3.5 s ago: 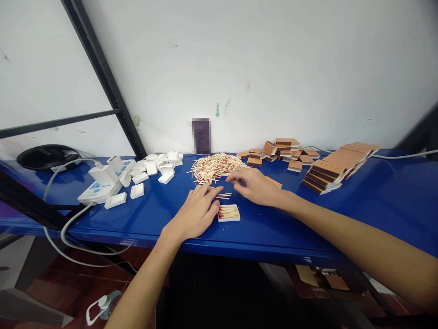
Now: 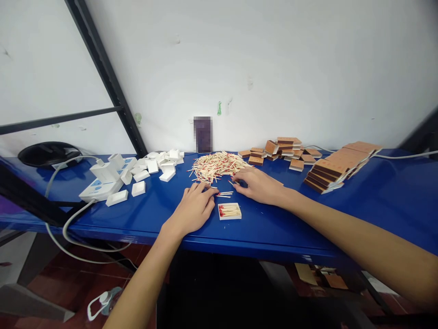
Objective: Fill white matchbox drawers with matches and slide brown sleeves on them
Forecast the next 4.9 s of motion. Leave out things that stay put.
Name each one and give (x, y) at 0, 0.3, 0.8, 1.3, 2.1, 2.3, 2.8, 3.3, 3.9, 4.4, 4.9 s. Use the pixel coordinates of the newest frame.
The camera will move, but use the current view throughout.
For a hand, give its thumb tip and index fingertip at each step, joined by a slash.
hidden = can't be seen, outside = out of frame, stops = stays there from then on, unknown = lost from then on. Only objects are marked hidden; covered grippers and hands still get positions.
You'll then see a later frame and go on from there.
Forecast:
right hand: (234, 185)/(232, 185) (232, 188)/(227, 191) (233, 191)/(222, 193) (233, 191)/(223, 196) (230, 194)/(223, 193) (229, 196)/(223, 195) (223, 198)/(223, 193) (230, 193)/(227, 195) (230, 193)/(231, 197) (228, 200)/(229, 204) (230, 207)/(230, 209)

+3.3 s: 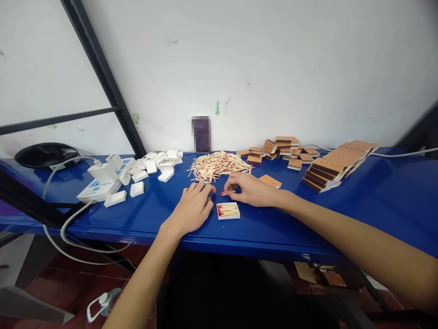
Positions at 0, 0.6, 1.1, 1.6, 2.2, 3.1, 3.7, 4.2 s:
white matchbox drawer with matches: (229, 211) (229, 211) (229, 211) (229, 211) (229, 211) (223, 202) stops
small bunch of red-tipped matches: (228, 192) (227, 195) (225, 202) hidden hidden hidden hidden hidden
single red-tipped match: hidden hidden hidden (223, 190) (228, 192) (230, 188) (224, 200) hidden
left hand: (211, 198)/(217, 194) (211, 198)/(217, 195) (211, 198)/(217, 196) (211, 198)/(217, 196) (225, 220)/(235, 212) (223, 208)/(223, 199) (226, 208)/(227, 203) (225, 209)/(221, 202)
right hand: (228, 193)/(226, 195) (229, 193)/(229, 197) (226, 200)/(227, 204) (229, 207)/(228, 208) (232, 191)/(234, 194) (236, 191)/(239, 193) (228, 203)/(230, 202) (226, 201)/(231, 204)

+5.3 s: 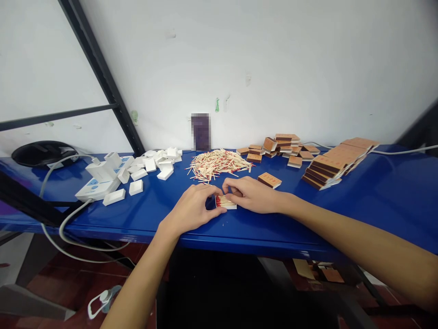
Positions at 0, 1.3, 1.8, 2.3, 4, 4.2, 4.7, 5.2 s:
brown matchbox sleeve: (270, 180) (257, 186) (240, 194) (227, 201) hidden hidden hidden hidden
left hand: (226, 210)/(223, 199) (222, 205)/(221, 197) (221, 204)/(224, 194) (229, 211)/(212, 207) (226, 204)/(216, 213) (226, 205)/(216, 213) (208, 190)/(204, 198) (175, 185)/(176, 184)
right hand: (228, 196)/(228, 196) (258, 193)/(250, 182) (240, 202)/(232, 189) (229, 210)/(219, 204) (299, 153)/(299, 149) (297, 155)/(298, 152) (287, 157)/(284, 153) (292, 153)/(286, 146)

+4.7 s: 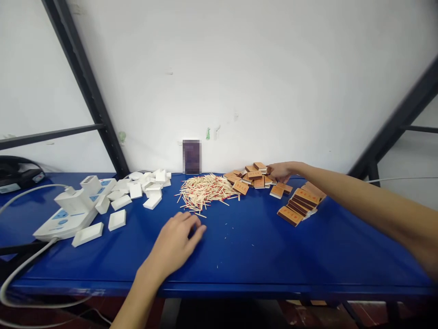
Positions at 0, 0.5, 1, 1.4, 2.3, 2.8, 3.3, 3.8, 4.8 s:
empty white matchbox drawer: (153, 201) (159, 205) (194, 233) (213, 240) (220, 245) (220, 244) (216, 257) stops
brown matchbox sleeve: (270, 171) (268, 171) (252, 213) stops
left hand: (201, 223)/(196, 230) (165, 214)/(165, 213) (197, 236)/(208, 222) (211, 242)/(210, 232) (217, 255)/(222, 242) (219, 255)/(222, 242) (188, 224)/(190, 220) (190, 225)/(191, 220) (195, 226)/(202, 232)
right hand: (272, 184)/(268, 179) (275, 180)/(270, 174) (254, 220)/(244, 202) (244, 195)/(239, 195) (234, 198)/(226, 200) (237, 218)/(228, 219) (206, 215)/(198, 212) (209, 216)/(202, 219) (222, 221)/(212, 217)

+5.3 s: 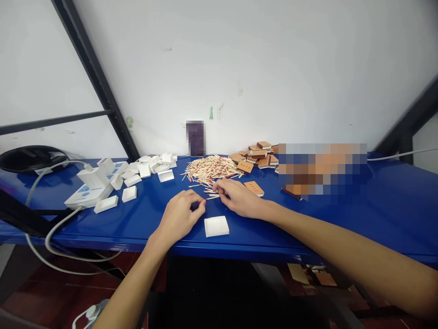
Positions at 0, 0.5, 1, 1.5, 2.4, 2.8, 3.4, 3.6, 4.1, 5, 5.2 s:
left hand: (203, 201)/(205, 208) (207, 205)/(211, 201) (204, 206)/(209, 206) (203, 207)/(213, 206) (208, 206)/(207, 207) (208, 206)/(209, 195) (205, 206)/(208, 201) (201, 206)/(209, 198) (201, 205)/(208, 196) (203, 204)/(210, 199) (204, 204)/(210, 200)
right hand: (222, 194)/(215, 193) (225, 192)/(220, 196) (223, 195)/(220, 201) (220, 199)/(223, 200) (223, 196)/(222, 199) (220, 193)/(217, 192) (219, 198)/(219, 199) (221, 194)/(215, 193) (222, 196)/(217, 197) (226, 194)/(226, 197) (223, 195)/(224, 199)

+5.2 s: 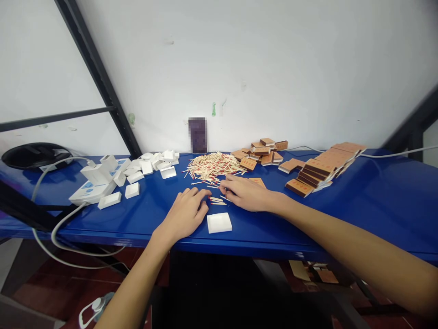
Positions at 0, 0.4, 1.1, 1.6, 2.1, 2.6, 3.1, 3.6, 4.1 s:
left hand: (206, 201)/(212, 197) (206, 201)/(212, 197) (207, 201)/(212, 197) (207, 200)/(212, 194) (207, 201)/(213, 196) (205, 199)/(207, 191) (204, 200)/(210, 192) (202, 199)/(206, 190) (203, 199)/(211, 192)
right hand: (226, 192)/(226, 196) (230, 191)/(230, 198) (231, 194)/(231, 199) (222, 192)/(224, 194) (225, 187)/(216, 186) (223, 189)/(218, 192) (219, 189)/(209, 190) (215, 188)/(215, 190) (219, 183)/(214, 184)

